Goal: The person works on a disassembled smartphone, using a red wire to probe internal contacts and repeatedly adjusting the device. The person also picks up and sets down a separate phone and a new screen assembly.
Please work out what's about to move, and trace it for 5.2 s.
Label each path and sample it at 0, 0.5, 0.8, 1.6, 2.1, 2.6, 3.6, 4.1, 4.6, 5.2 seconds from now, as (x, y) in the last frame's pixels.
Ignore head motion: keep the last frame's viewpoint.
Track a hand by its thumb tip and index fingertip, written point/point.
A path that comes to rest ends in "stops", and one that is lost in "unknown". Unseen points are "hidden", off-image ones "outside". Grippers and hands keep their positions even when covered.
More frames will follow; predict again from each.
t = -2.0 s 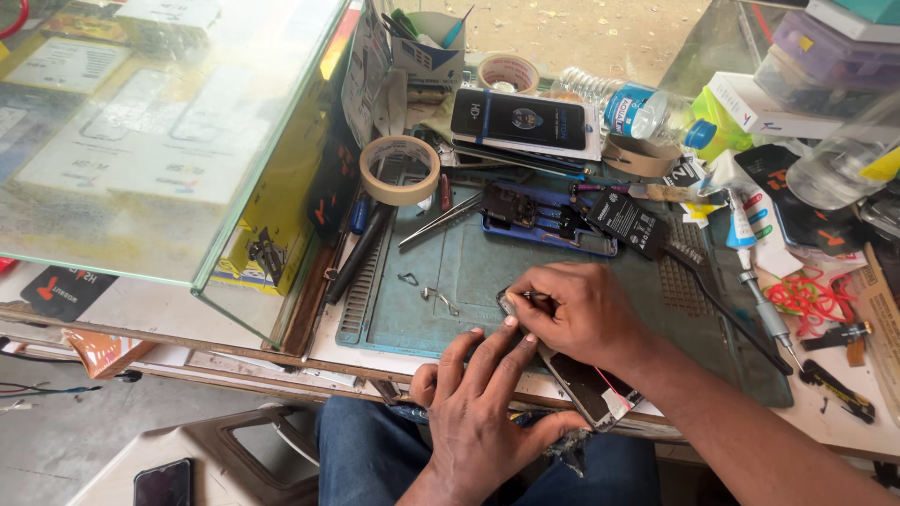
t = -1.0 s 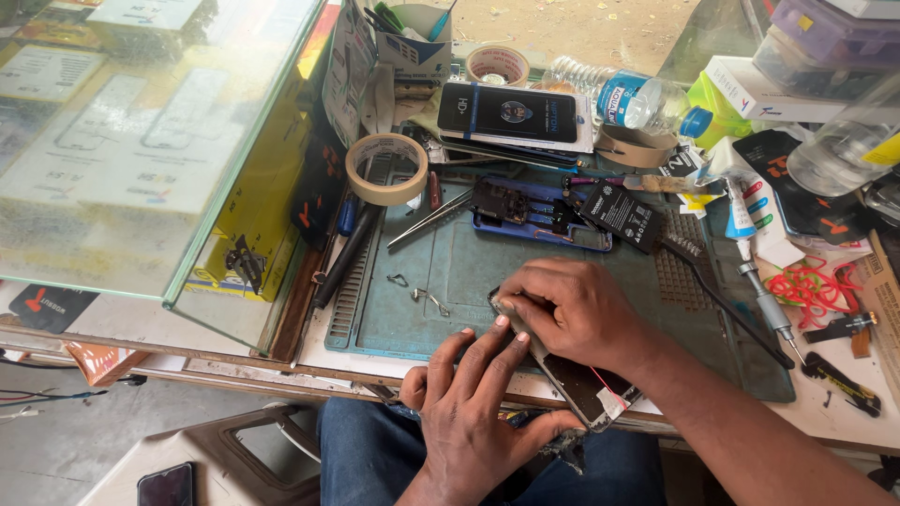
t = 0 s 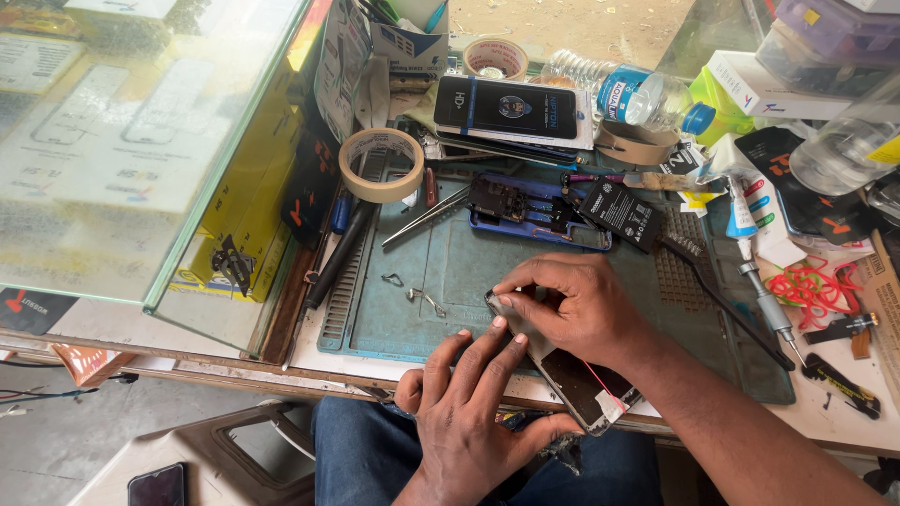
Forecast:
disassembled phone frame with red band: (565, 365) (563, 366) (565, 367) (567, 368) (569, 364) (578, 355) (574, 349) (560, 336) (566, 341) (578, 288)
left hand: (581, 429)/(513, 340) (580, 428)/(513, 339) (580, 428)/(512, 340) (580, 428)/(515, 341) (579, 428)/(514, 341) (574, 425)/(494, 308) (557, 395)/(486, 312) (492, 367)/(469, 317) (481, 352)/(479, 310) (475, 365)/(471, 320)
right hand: (505, 300)/(500, 287) (506, 299)/(499, 292) (501, 305)/(494, 297) (507, 301)/(498, 293) (509, 308)/(504, 302) (612, 292)/(612, 277) (584, 288)/(584, 278) (550, 330)/(546, 314) (560, 393)/(553, 324) (605, 284)/(595, 274)

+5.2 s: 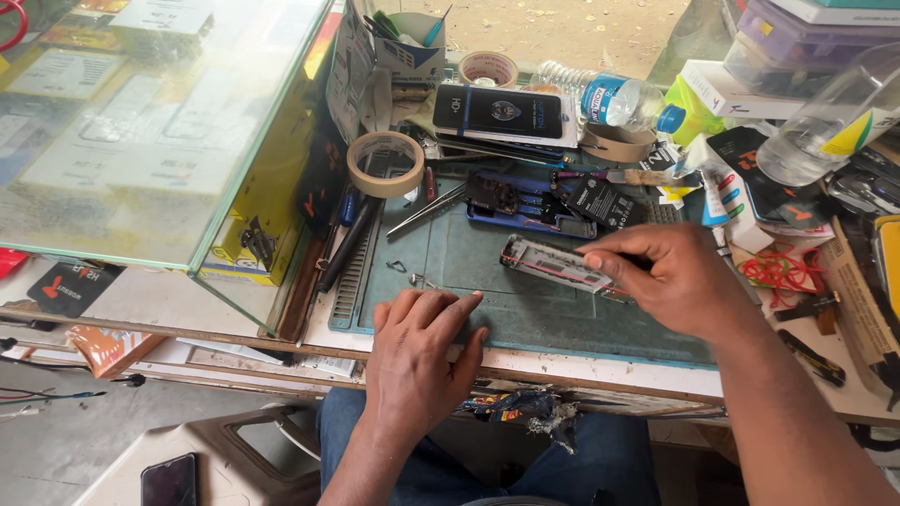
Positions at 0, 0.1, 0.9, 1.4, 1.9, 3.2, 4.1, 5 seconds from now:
disassembled phone frame with red band: (570, 268) (570, 263) (573, 251) (567, 298) (557, 297) stops
left hand: (478, 334)/(474, 293) (478, 334)/(474, 295) (466, 331)/(470, 296) (467, 327)/(467, 292) (468, 251)/(469, 241) (488, 263)/(491, 251) (527, 325)/(507, 302) (527, 322)/(505, 305)
right hand: (594, 264)/(585, 256) (597, 258)/(588, 250) (598, 262)/(592, 252) (582, 338)/(575, 321) (533, 276)/(532, 267) (530, 269)/(532, 265) (518, 266)/(524, 263) (511, 272)/(516, 267)

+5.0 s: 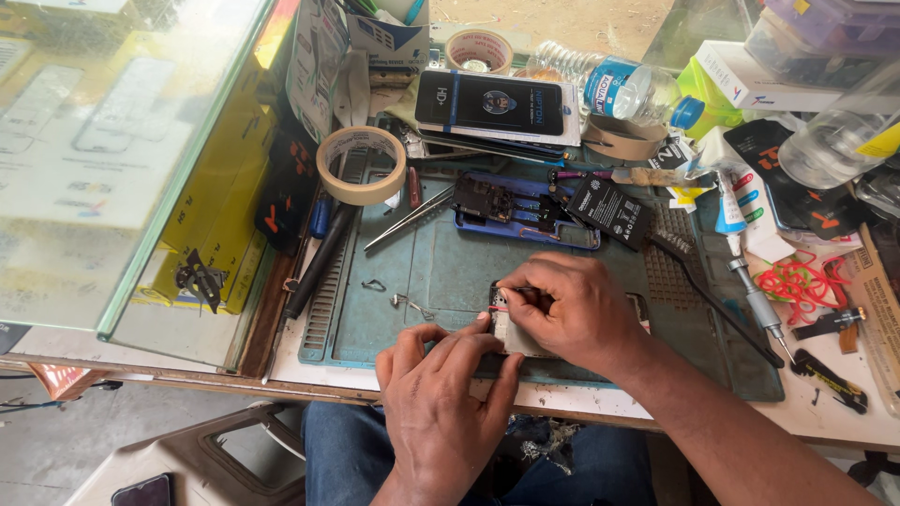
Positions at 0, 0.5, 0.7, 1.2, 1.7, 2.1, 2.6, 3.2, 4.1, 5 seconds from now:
left hand: (519, 361)/(494, 340) (517, 363)/(484, 322) (518, 365)/(484, 323) (518, 365)/(484, 323) (520, 364)/(487, 326) (520, 366)/(489, 332) (515, 365)/(471, 321) (517, 367)/(482, 323) (511, 366)/(481, 336) (513, 365)/(478, 330)
right hand: (502, 296)/(507, 289) (506, 317)/(505, 304) (503, 309)/(506, 299) (506, 313)/(506, 299) (503, 308)/(506, 296) (505, 298)/(508, 292) (518, 323)/(518, 315) (504, 313)/(509, 304) (505, 329)/(508, 318) (505, 324)/(502, 310)

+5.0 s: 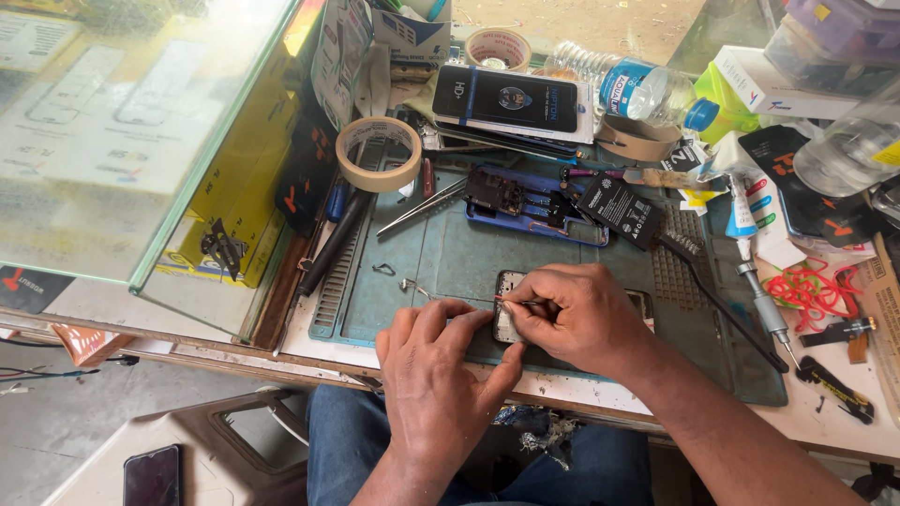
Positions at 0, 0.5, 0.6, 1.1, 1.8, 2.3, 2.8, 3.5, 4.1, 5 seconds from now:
left hand: (518, 351)/(486, 316) (516, 350)/(488, 311) (516, 351)/(486, 312) (508, 355)/(485, 313) (474, 344)/(481, 322) (488, 285)/(487, 267) (499, 283)/(499, 268) stops
right hand: (512, 313)/(509, 299) (510, 322)/(512, 311) (511, 326)/(514, 318) (508, 346)/(502, 335) (510, 325)/(508, 315) (509, 326)/(507, 316) (508, 330)/(511, 320) (509, 347)/(516, 339) (514, 342)/(506, 333) (510, 338)/(507, 328)

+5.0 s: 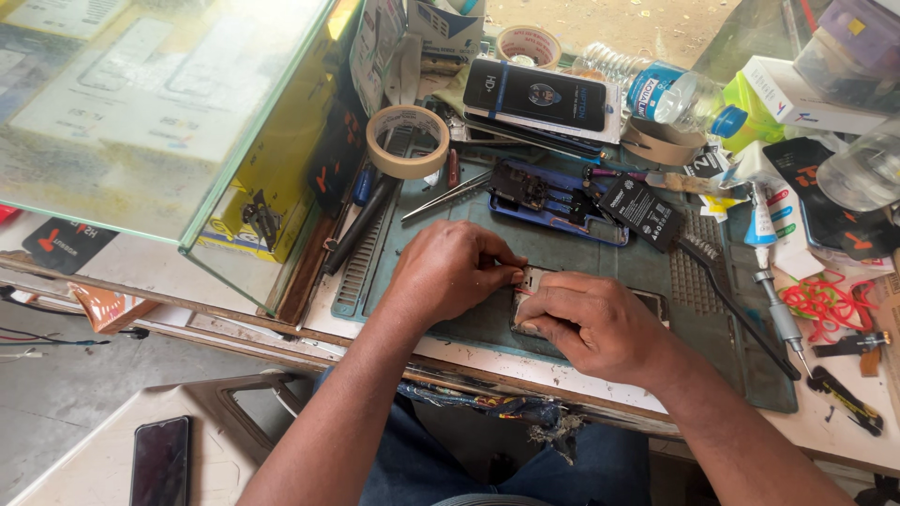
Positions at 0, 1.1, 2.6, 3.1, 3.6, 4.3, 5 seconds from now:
right hand: (527, 329)/(525, 319) (528, 335)/(528, 324) (525, 313)/(526, 304) (523, 334)/(518, 320) (543, 330)/(524, 319) (516, 329)/(516, 312) (522, 302)/(523, 296)

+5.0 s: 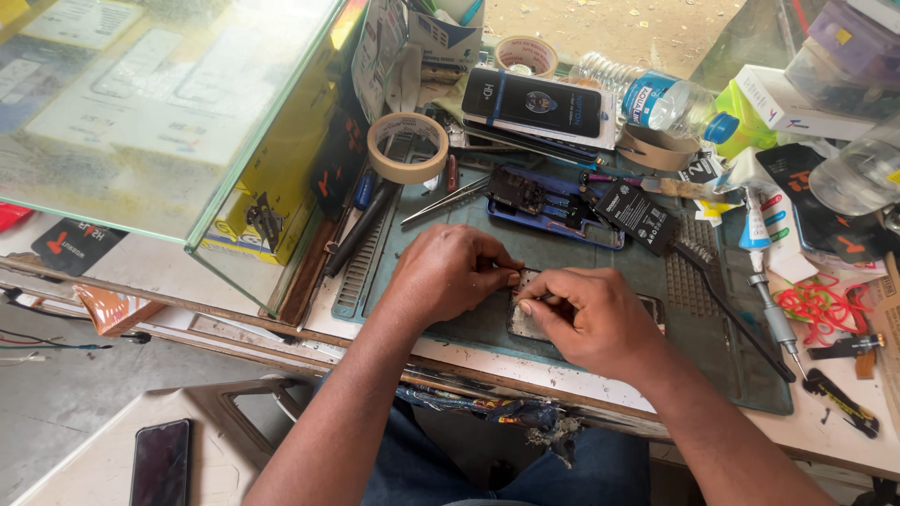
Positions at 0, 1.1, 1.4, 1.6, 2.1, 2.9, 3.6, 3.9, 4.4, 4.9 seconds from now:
right hand: (525, 307)/(526, 301) (524, 308)/(526, 301) (524, 305)/(523, 294) (522, 330)/(514, 319) (535, 337)/(528, 331) (532, 334)/(524, 325) (531, 331)/(526, 321) (532, 324)/(525, 314) (534, 332)/(523, 322) (561, 333)/(535, 327)

